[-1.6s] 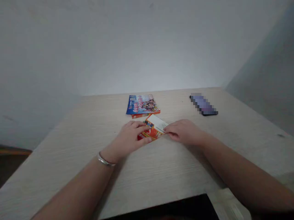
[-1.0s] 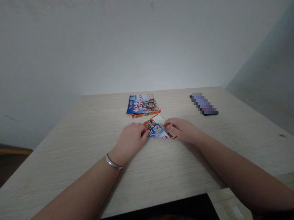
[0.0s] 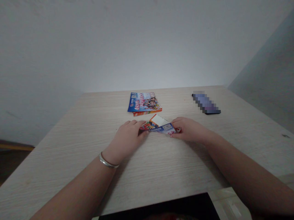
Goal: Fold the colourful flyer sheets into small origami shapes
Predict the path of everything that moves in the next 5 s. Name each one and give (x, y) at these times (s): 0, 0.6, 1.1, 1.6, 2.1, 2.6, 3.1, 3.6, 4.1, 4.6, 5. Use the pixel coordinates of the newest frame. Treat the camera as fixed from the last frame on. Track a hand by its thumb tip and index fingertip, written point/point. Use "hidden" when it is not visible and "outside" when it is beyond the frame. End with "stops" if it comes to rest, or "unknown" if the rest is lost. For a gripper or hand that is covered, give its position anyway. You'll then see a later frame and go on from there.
colourful folded flyer sheet: (159, 126) (159, 123) (160, 125) (155, 126) (154, 127) (154, 131) (153, 132) (159, 138) (160, 139) (164, 133) (166, 131)
left hand: (148, 132)/(147, 126) (149, 126)/(143, 125) (150, 128)/(151, 118) (147, 123)/(149, 117) (147, 124)/(149, 120) (149, 123)/(150, 127) (150, 124)/(150, 128) (155, 130)/(153, 125) (155, 129)/(157, 127) (153, 128)/(153, 128) (151, 127)/(149, 126)
right hand: (170, 136)/(172, 136) (167, 123)/(168, 122) (165, 123)/(164, 125) (163, 128)/(159, 122) (164, 128)/(161, 128) (163, 132)/(161, 132) (162, 130)/(167, 137) (158, 127)/(159, 125) (158, 126)/(160, 127) (164, 119)/(164, 121) (169, 117)/(170, 118)

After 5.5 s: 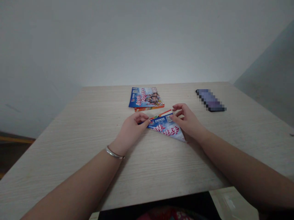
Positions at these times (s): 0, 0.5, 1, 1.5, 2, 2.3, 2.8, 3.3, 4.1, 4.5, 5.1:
left hand: (151, 121)/(149, 121) (157, 128)/(159, 127) (154, 130)/(156, 127) (154, 134)/(157, 133) (150, 128)/(152, 128) (151, 132)/(152, 133) (154, 134)/(159, 130) (158, 138)/(163, 129) (157, 144)/(162, 131) (157, 143)/(158, 127) (157, 146)/(157, 127)
right hand: (169, 116)/(173, 108) (174, 122)/(172, 117) (174, 117)/(173, 112) (171, 118)/(171, 113) (173, 121)/(172, 107) (173, 121)/(172, 113) (174, 117)/(171, 114) (175, 116)/(171, 113) (172, 118)/(171, 113) (169, 122)/(164, 116) (168, 122)/(162, 120)

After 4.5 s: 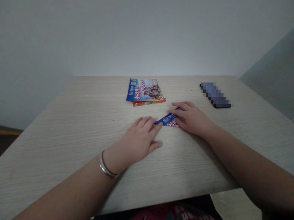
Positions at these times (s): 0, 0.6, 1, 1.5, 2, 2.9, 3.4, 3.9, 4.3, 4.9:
colourful folded flyer sheet: (175, 120) (173, 120) (173, 120) (172, 119) (170, 117) (170, 116) (170, 117) (170, 117) (164, 117) (160, 118)
left hand: (162, 144)/(162, 125) (162, 147)/(162, 124) (163, 147)/(160, 124) (159, 141)/(154, 128) (164, 147)/(159, 122) (164, 146)/(167, 125) (164, 144)/(166, 125) (162, 141)/(165, 126) (156, 137)/(156, 125) (156, 127)/(154, 126)
right hand: (175, 118)/(168, 112) (174, 119)/(166, 116) (171, 121)/(166, 116) (170, 120)/(166, 115) (166, 119)/(169, 112) (168, 118)/(167, 109) (170, 123)/(169, 108) (186, 121)/(186, 100) (194, 121)/(190, 101) (170, 126)/(165, 125)

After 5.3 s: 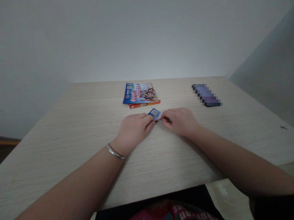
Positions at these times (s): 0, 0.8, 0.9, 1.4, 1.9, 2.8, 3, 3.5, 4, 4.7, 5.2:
colourful folded flyer sheet: (155, 116) (156, 113) (154, 113) (152, 112) (152, 111) (154, 115) (155, 115) (159, 114) (162, 114) (158, 113) (158, 113)
left hand: (154, 122)/(151, 123) (153, 116)/(150, 119) (151, 116)/(148, 119) (147, 114)/(144, 117) (146, 114)/(144, 115) (151, 121)/(150, 123) (149, 121)/(147, 123) (143, 121)/(141, 123) (136, 120)/(136, 122) (153, 120)/(148, 122) (154, 119)/(149, 122)
right hand: (164, 118)/(162, 119) (169, 115)/(166, 113) (171, 114)/(168, 112) (178, 110)/(174, 109) (171, 109)/(170, 111) (163, 120)/(161, 121) (167, 119)/(164, 121) (177, 115)/(174, 116) (181, 115)/(177, 116) (178, 112)/(175, 113) (171, 115)/(167, 115)

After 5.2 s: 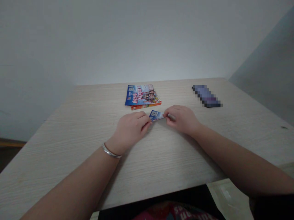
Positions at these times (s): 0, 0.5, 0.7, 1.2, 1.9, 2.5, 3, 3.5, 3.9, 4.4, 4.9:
colourful folded flyer sheet: (155, 116) (153, 113) (153, 113) (154, 115) (155, 116) (157, 116) (157, 117) (161, 117) (159, 120) (157, 126) (156, 125)
left hand: (151, 122)/(147, 125) (146, 119)/(143, 121) (146, 117)/(145, 120) (149, 118)/(148, 119) (147, 121)/(145, 123) (142, 123)/(143, 120) (146, 123)/(144, 126) (139, 123)/(139, 125) (141, 116)/(140, 120) (148, 125)/(148, 118) (151, 125)/(155, 119)
right hand: (168, 118)/(164, 118) (181, 109)/(178, 108) (181, 106)/(178, 104) (164, 118)/(163, 120) (162, 122)/(161, 123) (170, 121)/(168, 121) (168, 123)/(166, 124) (173, 122)/(172, 123) (173, 118)/(172, 120) (166, 123)/(161, 112) (164, 121)/(160, 111)

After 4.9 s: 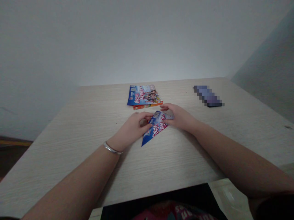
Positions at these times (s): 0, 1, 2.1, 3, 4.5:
colourful folded flyer sheet: (156, 125) (157, 124) (154, 126) (153, 117) (149, 122)
left hand: (151, 124)/(155, 118) (142, 129)/(148, 123) (155, 144)/(154, 123) (149, 118)/(146, 112) (146, 115)/(143, 120)
right hand: (164, 121)/(160, 111) (176, 122)/(166, 119) (167, 129)/(159, 127) (162, 116)/(164, 118) (158, 117)/(160, 112)

